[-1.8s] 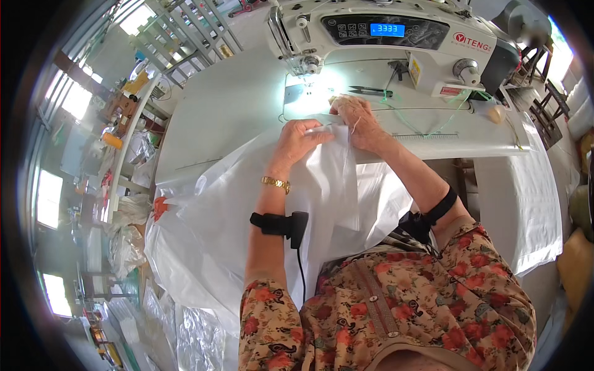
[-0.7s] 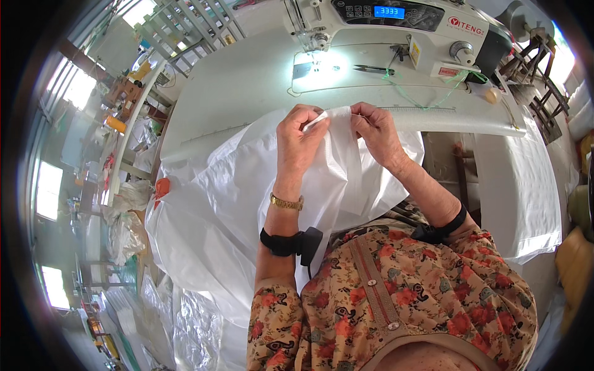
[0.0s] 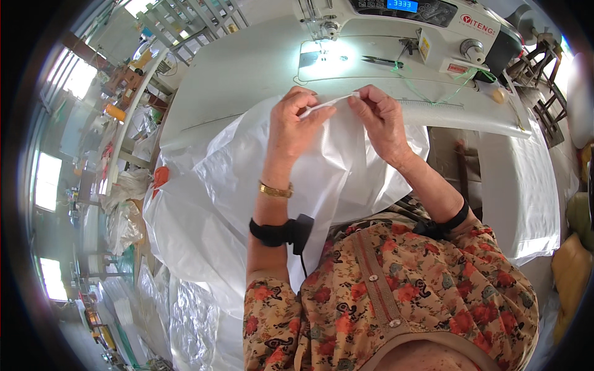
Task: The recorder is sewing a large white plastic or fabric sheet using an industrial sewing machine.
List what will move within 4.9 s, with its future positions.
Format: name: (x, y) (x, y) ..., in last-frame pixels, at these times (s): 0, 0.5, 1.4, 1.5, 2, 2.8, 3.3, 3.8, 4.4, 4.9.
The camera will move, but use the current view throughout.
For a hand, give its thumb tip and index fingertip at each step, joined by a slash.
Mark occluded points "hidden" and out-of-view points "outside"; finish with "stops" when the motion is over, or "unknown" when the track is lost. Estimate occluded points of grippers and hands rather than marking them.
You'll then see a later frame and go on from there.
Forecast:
large white plastic sheet: (302, 176) (288, 171) (289, 152) (287, 152) (289, 153) (303, 133) (320, 133) (329, 179) (330, 179) (326, 189)
left hand: (327, 109)/(312, 111) (267, 96)/(263, 83) (254, 28)/(248, 41) (251, 28)/(246, 41) (254, 28)/(243, 47) (212, 8)/(204, 29) (274, 0)/(260, 16) (334, 91)/(323, 108) (348, 95)/(329, 109) (351, 91)/(333, 111)
right hand: (349, 101)/(352, 108) (341, 78)/(337, 88) (297, 175)/(293, 164) (291, 169)/(285, 155) (291, 168)/(290, 177) (357, 103)/(367, 82) (370, 137)/(379, 141) (379, 135)/(380, 114) (347, 113)/(363, 137) (368, 142)/(358, 100)

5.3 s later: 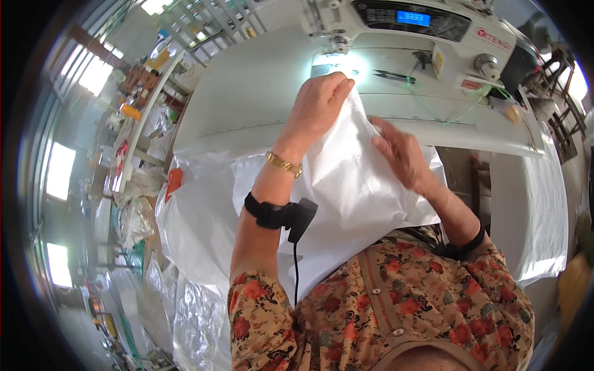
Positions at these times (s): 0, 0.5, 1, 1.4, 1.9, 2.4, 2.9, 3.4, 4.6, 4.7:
large white plastic sheet: (329, 190) (323, 182) (328, 181) (330, 186) (326, 182) (319, 173) (320, 171) (321, 165) (316, 169) (323, 180)
left hand: (354, 82)/(337, 93) (344, 59)/(328, 79) (342, 76)/(334, 84) (339, 78)/(335, 78) (354, 106)/(345, 97) (342, 106)/(331, 86) (338, 102)/(332, 86) (337, 93)/(332, 79) (331, 100)/(328, 90) (342, 151)/(328, 117)
right hand: (375, 143)/(374, 118) (352, 87)/(353, 76) (356, 109)/(354, 87) (353, 91)/(347, 87) (351, 93)/(349, 86) (340, 91)/(342, 85) (344, 88)/(346, 85) (341, 61)/(350, 59) (349, 59)/(350, 63) (365, 69)/(367, 71)

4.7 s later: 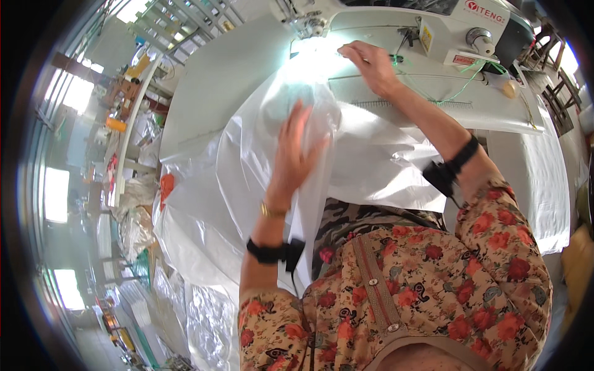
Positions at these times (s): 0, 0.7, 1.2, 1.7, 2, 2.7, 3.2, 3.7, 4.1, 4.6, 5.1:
large white plastic sheet: (311, 172) (294, 174) (293, 173) (289, 173) (295, 172) (295, 183) (292, 187) (293, 189) (294, 188) (289, 190) (289, 190)
left hand: (327, 140)/(309, 106) (271, 262)/(271, 254) (302, 219)/(297, 218) (219, 191)/(225, 197) (304, 212)/(296, 215) (286, 213)/(288, 215) (320, 212)/(311, 216) (325, 221)/(328, 219) (316, 219)/(319, 215) (306, 220)/(307, 226) (304, 223)/(301, 225)
right hand: (343, 51)/(345, 53) (317, 214)/(313, 218) (324, 233)/(322, 229) (322, 222)/(313, 222) (350, 272)/(353, 269) (371, 187)/(362, 178) (361, 238)/(375, 232) (339, 283)/(346, 267) (335, 285)/(333, 276) (321, 218)/(326, 226) (325, 213)/(333, 223)

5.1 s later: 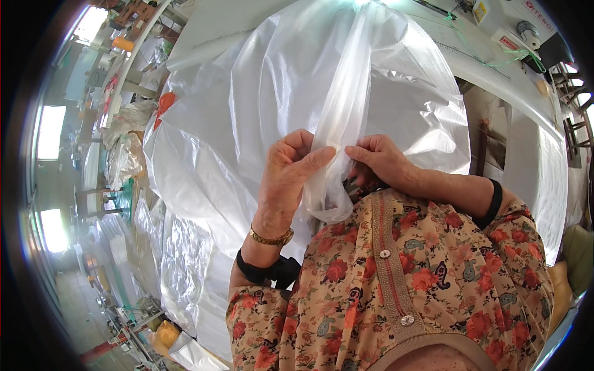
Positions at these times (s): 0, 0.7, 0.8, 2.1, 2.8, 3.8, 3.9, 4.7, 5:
large white plastic sheet: (316, 107) (331, 93) (326, 93) (320, 102) (300, 100) (281, 97) (284, 98) (295, 106) (289, 91)
left hand: (327, 147)/(322, 150) (307, 144)/(306, 146) (309, 146)/(309, 148) (362, 159)/(356, 161) (254, 113)/(258, 115) (342, 173)/(345, 174) (354, 176)/(355, 175) (381, 176)/(379, 174) (372, 161)/(371, 162)
right hand: (347, 148)/(351, 164) (385, 104)/(381, 101) (423, 91)/(421, 85) (371, 214)/(383, 207) (322, 132)/(320, 108) (367, 11)/(382, 16) (367, 3)/(378, 5) (384, 47)/(384, 41) (378, 39)/(379, 33)

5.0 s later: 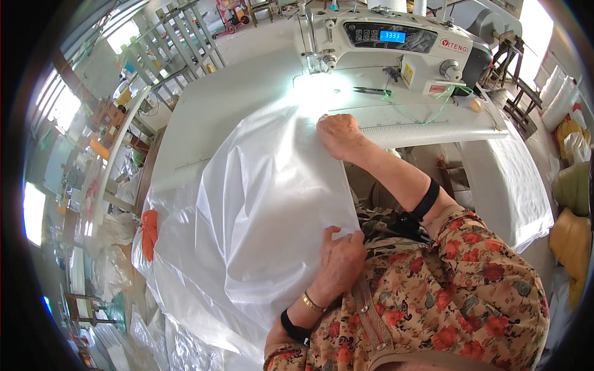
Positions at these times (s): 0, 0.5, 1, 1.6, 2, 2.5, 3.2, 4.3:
large white plastic sheet: (274, 204) (267, 194) (263, 206) (268, 185) (267, 184) (275, 193) (292, 191) (278, 201)
left hand: (359, 244)/(359, 245) (345, 195)/(345, 196) (351, 192)/(350, 196) (340, 178)/(340, 180) (332, 140)/(329, 143) (330, 257)/(303, 239) (246, 307)/(232, 293) (234, 289)/(232, 292)
right hand: (334, 137)/(333, 129) (322, 115)/(323, 113) (333, 129)/(336, 121) (327, 139)/(325, 134) (316, 112)/(315, 113) (351, 164)/(353, 157) (376, 203)/(368, 206) (335, 303)/(334, 309)

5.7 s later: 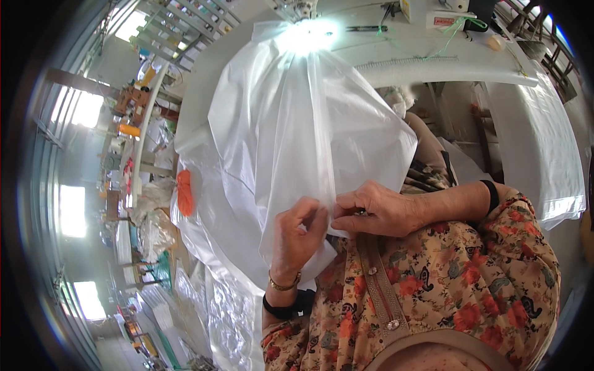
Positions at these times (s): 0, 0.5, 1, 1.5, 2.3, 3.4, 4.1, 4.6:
large white plastic sheet: (297, 153) (301, 143) (293, 149) (277, 154) (276, 163) (268, 149) (279, 148) (278, 138)
left hand: (323, 210)/(320, 213) (323, 214)/(325, 216) (320, 210)/(316, 216) (303, 201)/(296, 208) (318, 208)/(311, 219) (330, 221)/(330, 221) (359, 212)/(358, 211) (352, 202)/(350, 201)
right hand: (340, 232)/(344, 229) (341, 245)/(336, 237) (407, 122)/(413, 109) (380, 169)/(383, 176) (335, 254)/(334, 242) (315, 55)/(326, 58) (331, 75)/(330, 73) (335, 83)/(335, 81)

